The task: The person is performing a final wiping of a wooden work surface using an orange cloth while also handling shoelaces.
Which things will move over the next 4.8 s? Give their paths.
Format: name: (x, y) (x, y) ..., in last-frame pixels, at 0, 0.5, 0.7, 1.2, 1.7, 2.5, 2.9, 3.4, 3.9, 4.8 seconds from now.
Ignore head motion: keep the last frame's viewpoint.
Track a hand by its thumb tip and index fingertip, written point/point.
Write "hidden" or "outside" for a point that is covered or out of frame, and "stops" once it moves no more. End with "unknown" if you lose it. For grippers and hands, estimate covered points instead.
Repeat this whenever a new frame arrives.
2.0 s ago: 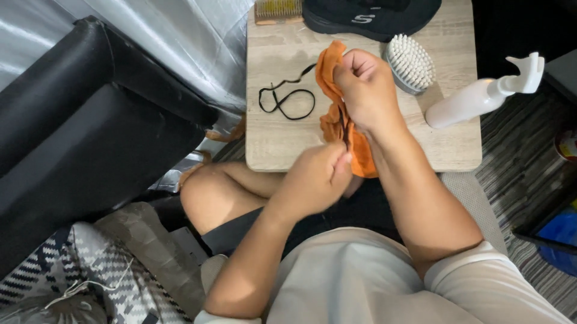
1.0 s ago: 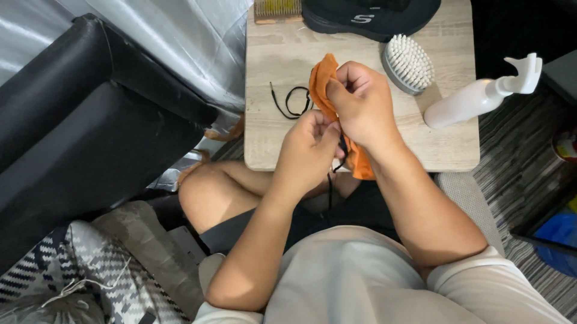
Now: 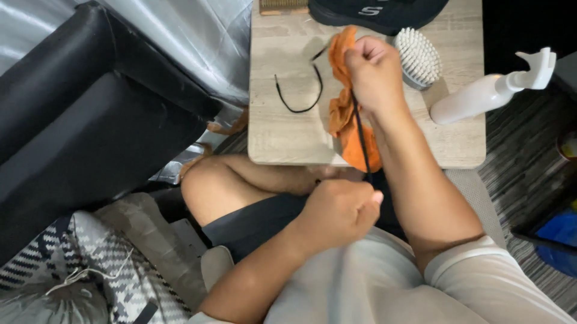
black shoelace: (360, 135) (336, 124) (334, 128) (323, 156) (342, 126) (321, 175) (327, 173) (343, 150) (325, 178) (340, 138)
left hand: (378, 198)/(357, 211) (327, 130)/(315, 106) (329, 110)/(331, 109) (336, 109)/(335, 128) (353, 142)/(338, 164) (334, 108)/(333, 106) (329, 102)/(333, 128) (351, 174)/(334, 193) (327, 105)/(322, 93) (342, 159)/(330, 173)
right hand: (348, 55)/(352, 65) (337, 68)/(349, 85) (336, 72)/(351, 89) (339, 70)/(347, 86) (345, 55)/(350, 69) (336, 73)/(338, 84) (331, 74)/(326, 81) (337, 57)/(344, 69) (333, 72)/(329, 79) (340, 57)/(348, 74)

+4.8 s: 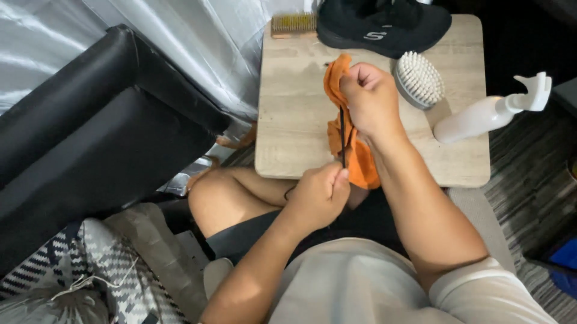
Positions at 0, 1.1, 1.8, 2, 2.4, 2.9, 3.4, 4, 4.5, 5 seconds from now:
orange cloth: (346, 124) (370, 108) (355, 117) (358, 117) (375, 124) (347, 171) (336, 171) (369, 172) (436, 191) (474, 206)
black shoelace: (343, 153) (343, 168) (338, 132) (333, 150) (309, 175) (317, 176) (315, 180) (304, 152) (338, 171) (382, 186)
left hand: (345, 174)/(334, 188) (334, 190)/(328, 205) (340, 138)/(315, 106) (347, 129)/(343, 127) (307, 124)/(311, 105) (323, 102)/(324, 90) (323, 97)/(319, 91) (163, 22)/(160, 21) (93, 122)/(95, 123) (177, 157)/(170, 158)
right hand: (344, 77)/(352, 93) (370, 70)/(371, 67) (351, 85)/(343, 78) (360, 85)/(349, 82) (388, 77)/(374, 79) (322, 145)/(310, 139) (321, 140)/(314, 142) (360, 208)/(359, 213) (492, 207)/(475, 215) (572, 211)/(541, 215)

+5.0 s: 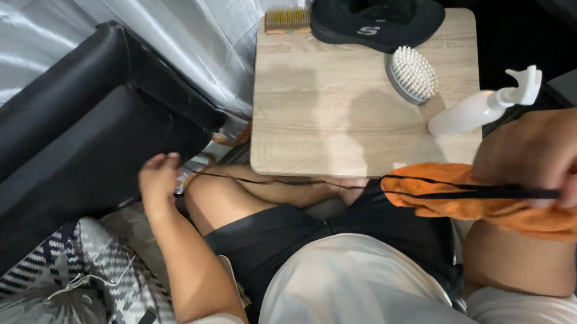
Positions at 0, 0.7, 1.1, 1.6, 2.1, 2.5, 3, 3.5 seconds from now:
orange cloth: (469, 196) (421, 183) (416, 181) (426, 173) (429, 172) (444, 132) (345, 114) (334, 130)
black shoelace: (379, 180) (392, 163) (387, 155) (366, 146) (327, 136) (279, 138) hidden hidden
left hand: (174, 154)/(167, 155) (391, 158)/(385, 168) (383, 161)/(370, 177) (325, 142)/(309, 159) (254, 124)/(249, 141) (283, 93)/(280, 111) (340, 106)/(333, 120) (344, 98)/(334, 113)
right hand: (564, 199)/(535, 204) (404, 162)/(394, 168) (397, 156)/(393, 169) (413, 146)/(414, 158) (416, 141)/(410, 151) (461, 91)/(444, 68) (342, 123)/(363, 69) (360, 100)/(354, 101)

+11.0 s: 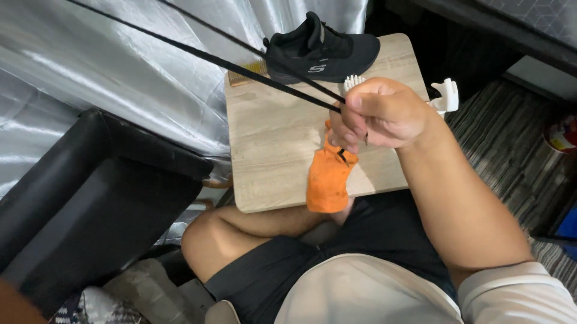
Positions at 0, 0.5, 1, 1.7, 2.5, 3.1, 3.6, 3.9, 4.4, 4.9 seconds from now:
black shoelace: (225, 65) (230, 57) (230, 97) (273, 114) (315, 131) (298, 82) (298, 67) (296, 87) (264, 94) (287, 120)
right hand: (351, 103)/(362, 134) (362, 102)/(376, 130) (370, 133)/(385, 153) (403, 149)/(421, 165) (385, 124)/(361, 118) (381, 94)/(373, 101) (325, 71)/(317, 88) (326, 104)/(313, 105) (349, 118)/(345, 137) (382, 104)/(383, 124)

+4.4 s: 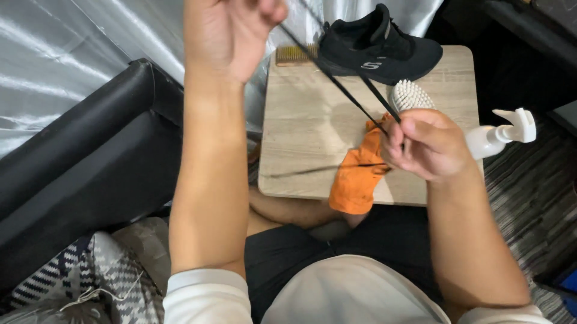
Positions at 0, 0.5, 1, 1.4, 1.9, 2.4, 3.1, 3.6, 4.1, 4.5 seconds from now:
orange cloth: (359, 169) (359, 169) (359, 169) (359, 169) (359, 169) (359, 169) (355, 124) (184, 155) (250, 215) (283, 203)
black shoelace: (338, 83) (338, 114) (372, 138) (349, 137) (347, 153) (352, 152) (375, 166) (354, 166) (362, 165) (362, 165)
white spray bottle: (487, 140) (487, 140) (487, 140) (487, 140) (487, 140) (487, 140) (487, 140) (487, 140) (487, 140) (534, 126)
left hand: outside (232, 87)/(233, 93) (245, 127)/(243, 134) (232, 123)/(230, 124) (240, 114)/(235, 113) (269, 126)/(262, 123) (347, 91)/(353, 77) (129, 198)/(140, 196) (251, 211)/(240, 197) (276, 192)/(279, 184)
right hand: (407, 125)/(397, 144) (441, 118)/(435, 139) (525, 125)/(509, 146) (488, 146)/(471, 168) (477, 180)/(465, 200) (459, 183)/(449, 196) (457, 179)/(443, 196) (407, 167)/(415, 163) (463, 166)/(509, 150) (469, 145)/(496, 142)

